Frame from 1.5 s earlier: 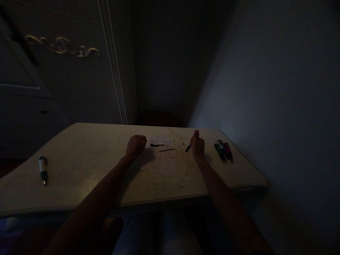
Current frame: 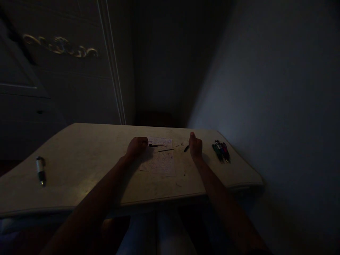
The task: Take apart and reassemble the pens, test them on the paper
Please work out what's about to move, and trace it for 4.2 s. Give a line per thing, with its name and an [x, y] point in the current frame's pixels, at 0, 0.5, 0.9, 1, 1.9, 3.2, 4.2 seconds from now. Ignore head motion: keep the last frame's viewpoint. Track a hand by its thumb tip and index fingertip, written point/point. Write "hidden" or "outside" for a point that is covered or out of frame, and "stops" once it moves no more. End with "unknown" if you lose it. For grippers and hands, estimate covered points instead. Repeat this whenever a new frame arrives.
left hand: [145, 145]/[146, 148] [146, 144]/[149, 145] [153, 143]/[155, 141] [153, 144]/[155, 142] [151, 143]/[151, 143] stops
right hand: [192, 131]/[192, 145] [191, 132]/[192, 145] [186, 134]/[184, 147] [184, 135]/[182, 146] [180, 142]/[177, 138] [176, 144]/[171, 142] [174, 145]/[170, 143]

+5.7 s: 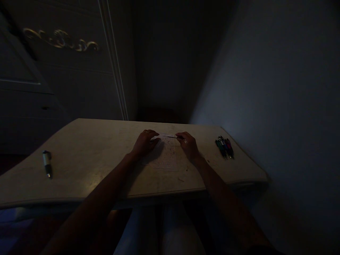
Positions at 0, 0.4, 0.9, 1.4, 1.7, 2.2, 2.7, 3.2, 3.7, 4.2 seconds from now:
thin ink refill: [170, 137] [173, 136] [180, 135] [177, 135] [175, 135] [174, 136] [175, 136] [174, 135] [171, 137] [169, 139]
left hand: [158, 139]/[160, 136] [161, 141]/[162, 138] [167, 140]/[167, 142] [162, 135]/[162, 134] [162, 135]/[164, 134] [163, 136]/[163, 134] [167, 135]/[163, 137] [163, 134]/[163, 129] [161, 137]/[164, 131] [161, 138]/[164, 133]
right hand: [178, 138]/[174, 136] [181, 137]/[177, 134] [184, 136]/[182, 133] [183, 136]/[180, 133] [181, 137]/[178, 134] [181, 138]/[178, 134] [181, 139]/[178, 133] [180, 138]/[177, 133] [178, 140]/[175, 135] [177, 141]/[174, 136]

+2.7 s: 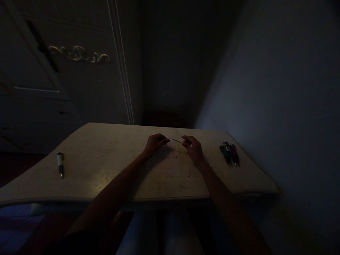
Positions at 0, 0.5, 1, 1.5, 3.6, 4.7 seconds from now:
left hand: [170, 139]/[166, 141] [166, 139]/[166, 134] [165, 142]/[167, 135] [165, 142]/[168, 137] unknown

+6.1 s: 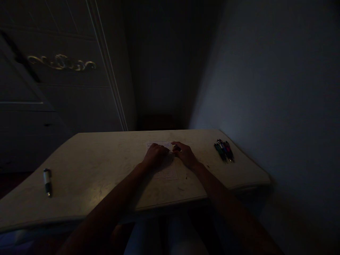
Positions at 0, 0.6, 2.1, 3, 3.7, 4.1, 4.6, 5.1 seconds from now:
thin ink refill: [171, 152] [171, 149] [166, 146] [169, 146] hidden hidden hidden hidden
black pen grip section: hidden hidden [188, 141] [179, 145] [174, 148] [174, 148] [173, 148] [171, 150]
left hand: [165, 153]/[167, 156] [165, 151]/[169, 152] [160, 146]/[163, 145] [160, 147]/[164, 146] [166, 151]/[170, 148] [166, 151]/[169, 150] [166, 150]/[170, 147] [165, 149]/[172, 146]
right hand: [174, 152]/[170, 144] [173, 149]/[171, 142] [186, 142]/[186, 137] [179, 146]/[177, 139] [175, 150]/[173, 143] [174, 149]/[172, 143] [173, 149]/[173, 143] [170, 153]/[167, 151]

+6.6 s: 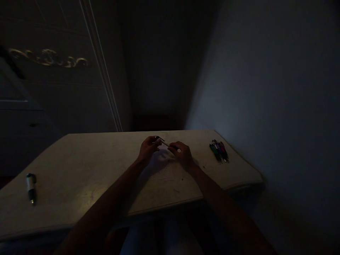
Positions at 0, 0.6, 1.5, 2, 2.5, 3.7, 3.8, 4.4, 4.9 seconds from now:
clear pen barrel with black clip: [159, 140] [160, 139] [159, 142] [160, 139] [161, 141] [155, 139] [153, 138] [147, 139] [149, 139]
black pen grip section: [172, 147] [172, 146] [171, 148] [172, 146] [173, 147] [165, 150] [165, 145] [156, 144] [160, 142]
small metal pen tip: hidden hidden hidden hidden hidden hidden [179, 147] [178, 147] [168, 145]
left hand: [162, 139]/[159, 139] [162, 139]/[160, 137] [164, 141]/[161, 140] [163, 140]/[161, 137] [165, 144]/[162, 135] [157, 137]/[155, 132] [153, 135]/[150, 134] [143, 131]/[142, 136] [147, 134]/[145, 135]
right hand: [168, 148]/[168, 147] [169, 147]/[168, 146] [168, 148]/[168, 148] [169, 146]/[170, 146] [172, 144]/[169, 149] [176, 139]/[171, 142] [184, 136]/[180, 136] [177, 145]/[176, 145] [169, 147]/[169, 145]

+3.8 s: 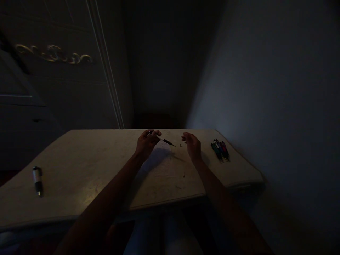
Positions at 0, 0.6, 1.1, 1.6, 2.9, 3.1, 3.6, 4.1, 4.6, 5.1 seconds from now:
clear pen barrel with black clip: [156, 136] [149, 136] [152, 136] [154, 137] [157, 138] [157, 138] [158, 139] [161, 135] stops
black pen grip section: [168, 142] [158, 142] [162, 140] [165, 141] [169, 141] [169, 140] [169, 142] [172, 139] stops
small metal pen tip: [181, 145] [180, 146] [170, 143] [170, 142] hidden hidden hidden hidden hidden hidden
left hand: [156, 132]/[153, 131] [146, 129]/[145, 133] [150, 131]/[147, 132] [153, 133]/[151, 133] [161, 141]/[157, 131] [159, 139]/[155, 129] [160, 142]/[155, 127] [161, 137]/[159, 134] [158, 133]/[157, 139] [162, 137]/[158, 129]
right hand: [186, 134]/[182, 135] [179, 143]/[178, 143] [171, 145]/[171, 143] [171, 145]/[171, 143] [173, 142]/[173, 143] [174, 141]/[173, 143] [174, 141]/[173, 143] [176, 141]/[175, 141] stops

